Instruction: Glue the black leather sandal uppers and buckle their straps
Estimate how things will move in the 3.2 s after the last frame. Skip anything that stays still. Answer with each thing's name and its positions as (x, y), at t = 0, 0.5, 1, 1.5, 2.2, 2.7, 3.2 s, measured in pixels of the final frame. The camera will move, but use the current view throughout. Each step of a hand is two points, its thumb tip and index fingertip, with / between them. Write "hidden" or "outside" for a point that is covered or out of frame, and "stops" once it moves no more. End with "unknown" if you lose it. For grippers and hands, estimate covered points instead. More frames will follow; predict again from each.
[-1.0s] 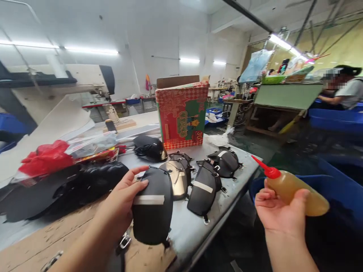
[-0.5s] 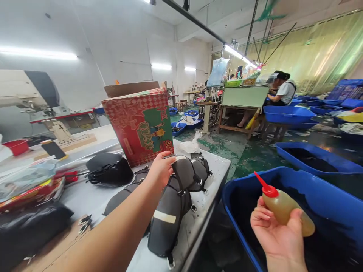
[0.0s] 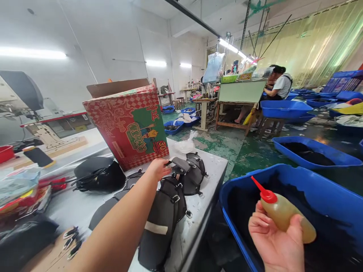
glue squeeze bottle with red nozzle: (285, 214) (238, 223) outside outside outside outside hidden
black buckled sandal upper: (179, 166) (191, 176) stops
left hand: (167, 155)/(167, 156) outside unknown
right hand: (295, 217)/(264, 200) (252, 220)/(230, 211) outside outside outside unknown

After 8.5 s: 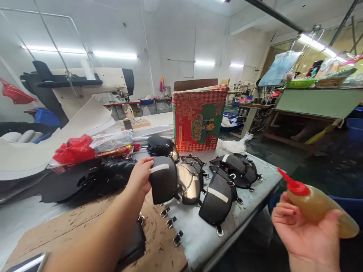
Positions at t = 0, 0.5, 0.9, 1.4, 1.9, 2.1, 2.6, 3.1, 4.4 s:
glue squeeze bottle with red nozzle: (320, 208) (312, 207) (287, 211) (245, 217) (234, 221) (231, 219) (225, 223) (222, 227) (217, 263)
black buckled sandal upper: (163, 179) (168, 171) (171, 173) stops
black buckled sandal upper: (134, 243) (134, 243) (134, 243) (103, 262) (93, 269) (93, 269) (99, 248) (88, 243) outside
left hand: (154, 161)/(154, 158) (155, 158)/(156, 159) (113, 240)/(112, 230) outside/(84, 268) outside outside (113, 257)/(120, 249) (108, 240)/(105, 233) outside
right hand: (343, 205)/(297, 192) (330, 212)/(296, 197) unknown

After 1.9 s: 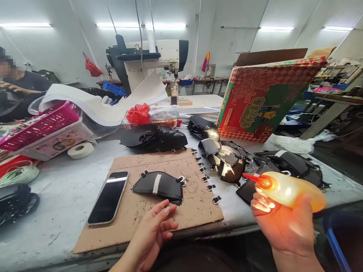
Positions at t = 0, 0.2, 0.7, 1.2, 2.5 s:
glue squeeze bottle with red nozzle: (290, 191) (286, 190) (277, 191) (273, 193) (267, 210)
black buckled sandal upper: (159, 184) (159, 184) (161, 174) (156, 168) (165, 205)
left hand: (172, 206)/(169, 200) (168, 196)/(166, 194) (168, 183)/(171, 181) (167, 171)/(163, 168) (173, 207)/(167, 189)
right hand: (310, 192)/(274, 176) (306, 193)/(270, 176) (297, 193)/(265, 178) (291, 192)/(260, 180) (253, 227)/(259, 214)

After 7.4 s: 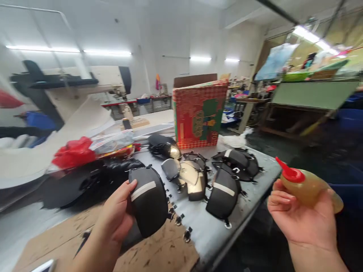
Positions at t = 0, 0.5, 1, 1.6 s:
glue squeeze bottle with red nozzle: (309, 189) outside outside (326, 198)
black buckled sandal upper: (149, 200) (224, 158) (223, 149) (236, 158)
left hand: (140, 183)/(143, 180) (215, 141)/(218, 140) (212, 134)/(211, 137) (109, 241)/(110, 235)
right hand: (327, 192)/(290, 177) outside outside/(346, 196) (347, 198)/(309, 189)

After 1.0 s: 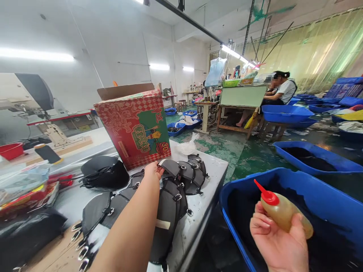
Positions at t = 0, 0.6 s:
glue squeeze bottle with red nozzle: (285, 213) (239, 229)
black buckled sandal upper: (171, 168) (168, 189)
right hand: (296, 211)/(264, 201) (249, 232)/(230, 215)

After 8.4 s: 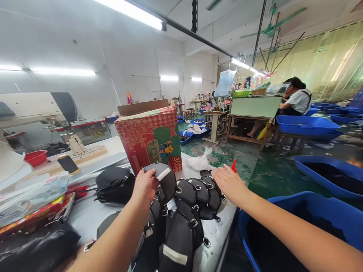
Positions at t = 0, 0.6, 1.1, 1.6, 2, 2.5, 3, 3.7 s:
glue squeeze bottle with red nozzle: (234, 171) (234, 184) (234, 184) (234, 184) hidden hidden hidden hidden
black buckled sandal upper: (162, 180) (170, 167) (175, 193) hidden hidden hidden hidden hidden
bundle of black leather pieces: (115, 184) (115, 184) (115, 184) (62, 211) outside hidden hidden hidden
left hand: (154, 166)/(154, 165) (159, 162)/(160, 162) (26, 241)/(42, 219) unknown
right hand: (215, 181)/(207, 175) (170, 175)/(174, 161) (163, 184)/(168, 172) unknown

